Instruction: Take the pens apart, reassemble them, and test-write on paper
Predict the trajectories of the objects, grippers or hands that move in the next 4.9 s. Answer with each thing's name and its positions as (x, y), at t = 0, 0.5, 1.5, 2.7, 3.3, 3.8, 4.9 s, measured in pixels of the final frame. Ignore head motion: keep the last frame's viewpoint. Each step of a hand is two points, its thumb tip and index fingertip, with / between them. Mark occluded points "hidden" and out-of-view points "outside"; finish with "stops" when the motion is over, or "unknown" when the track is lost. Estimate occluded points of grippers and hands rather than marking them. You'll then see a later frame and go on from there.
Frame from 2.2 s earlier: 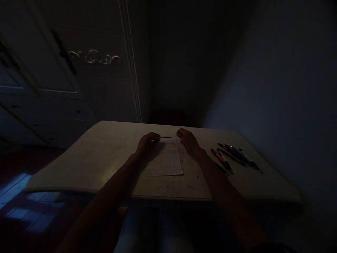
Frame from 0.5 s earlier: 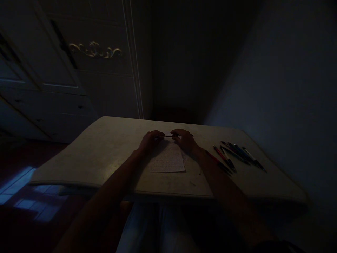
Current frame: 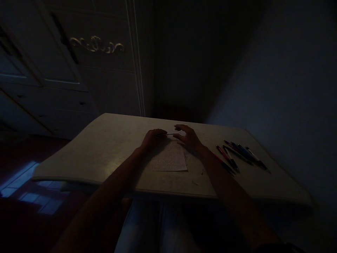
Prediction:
black and silver pen body with refill: (165, 134) (162, 133) (162, 133) (162, 132) (164, 134) (163, 134) (160, 129)
black pen grip section: (178, 129) (189, 132) (190, 132) (180, 131) (173, 134) stops
left hand: (165, 136)/(167, 134) (163, 134)/(164, 132) (162, 134)/(164, 132) (162, 134)/(163, 132) (164, 135)/(166, 134) (164, 134)/(166, 134) (164, 132)/(160, 119)
right hand: (174, 135)/(173, 127) (190, 136)/(189, 136) (193, 133)/(190, 133) (181, 133)/(178, 132) (173, 135)/(170, 134) (171, 136)/(167, 135) (173, 131)/(172, 136)

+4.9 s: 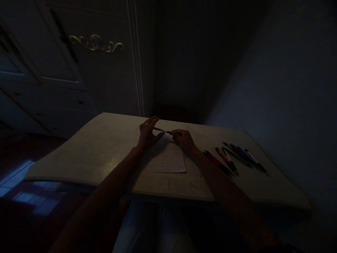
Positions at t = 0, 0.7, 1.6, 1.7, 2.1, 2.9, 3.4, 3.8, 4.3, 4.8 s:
left hand: (163, 133)/(159, 120) (160, 127)/(159, 125) (156, 122)/(154, 127) (158, 123)/(155, 131) (160, 129)/(157, 122) (158, 123)/(157, 130) (159, 123)/(158, 128) (163, 130)/(160, 125) (163, 129)/(160, 130) (160, 123)/(159, 132)

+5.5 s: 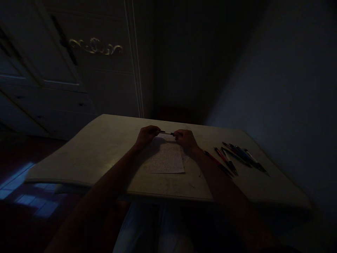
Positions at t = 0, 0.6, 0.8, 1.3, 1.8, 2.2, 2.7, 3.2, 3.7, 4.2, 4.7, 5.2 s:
black and silver pen body with refill: (163, 132) (161, 131) (160, 131) (160, 131) (159, 130) (158, 128) (158, 128) (157, 128) (158, 128) (162, 128) stops
black pen grip section: (173, 134) (172, 133) (171, 135) (170, 135) (171, 133) (169, 130) (169, 130) (168, 129) (169, 130) (173, 129) stops
small pen tip cone: hidden hidden hidden (187, 137) (184, 135) (177, 131) (176, 132) (175, 130) (175, 130) (179, 128) stops
left hand: (160, 132)/(160, 132) (159, 128)/(157, 130) (158, 127)/(156, 129) (157, 126)/(156, 130) (156, 124)/(155, 130) (153, 122)/(153, 128) (153, 123)/(153, 128) (153, 123)/(153, 128) (154, 123)/(154, 127) (155, 127)/(152, 119) (158, 126)/(155, 128) (158, 124)/(156, 129)
right hand: (175, 134)/(172, 137) (188, 131)/(187, 130) (188, 136)/(186, 136) (190, 137)/(187, 137) (185, 134)/(183, 135) (179, 132)/(176, 133) (177, 132)/(175, 133) (177, 132)/(175, 132) (176, 131)/(174, 131) (180, 130)/(178, 129) stops

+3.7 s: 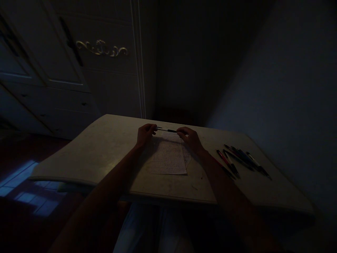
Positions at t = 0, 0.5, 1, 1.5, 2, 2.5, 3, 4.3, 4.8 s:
left hand: (157, 124)/(156, 128) (157, 128)/(155, 120) (161, 127)/(158, 129) (160, 125)/(159, 130) (162, 127)/(160, 129) (162, 128)/(159, 126) (162, 130)/(162, 129) stops
right hand: (178, 133)/(176, 132) (182, 131)/(181, 131) (182, 131)/(181, 130) (183, 131)/(182, 130) (183, 130)/(182, 130) (183, 130)/(182, 130) (183, 130)/(183, 129) (182, 131)/(182, 134) (181, 130)/(181, 136)

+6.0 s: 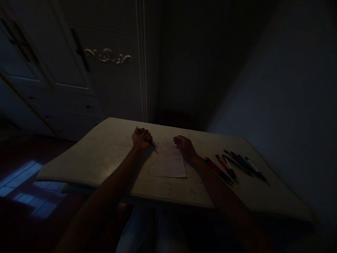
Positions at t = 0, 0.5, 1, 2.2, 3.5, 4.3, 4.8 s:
small pen tip cone: (154, 148) (155, 146) (155, 146) (155, 147) (155, 146) (161, 143) (161, 143)

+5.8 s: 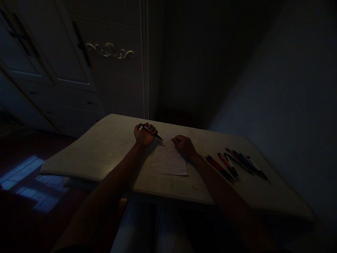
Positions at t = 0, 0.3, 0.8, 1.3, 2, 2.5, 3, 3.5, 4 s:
black and silver pen body with refill: (148, 130) (148, 131) (148, 130) (148, 130) (150, 129) (153, 128) (155, 127) (160, 129) (162, 131)
black pen grip section: (158, 136) (157, 136) (157, 137) (157, 137) (159, 137) (160, 138) (163, 138) (167, 138) (172, 136)
left hand: (141, 122)/(145, 126) (141, 123)/(145, 126) (141, 122)/(145, 126) (141, 122)/(145, 126) (145, 121)/(148, 125) (146, 120)/(151, 121) (147, 117)/(155, 119) (153, 120)/(158, 120) (154, 121)/(156, 124)

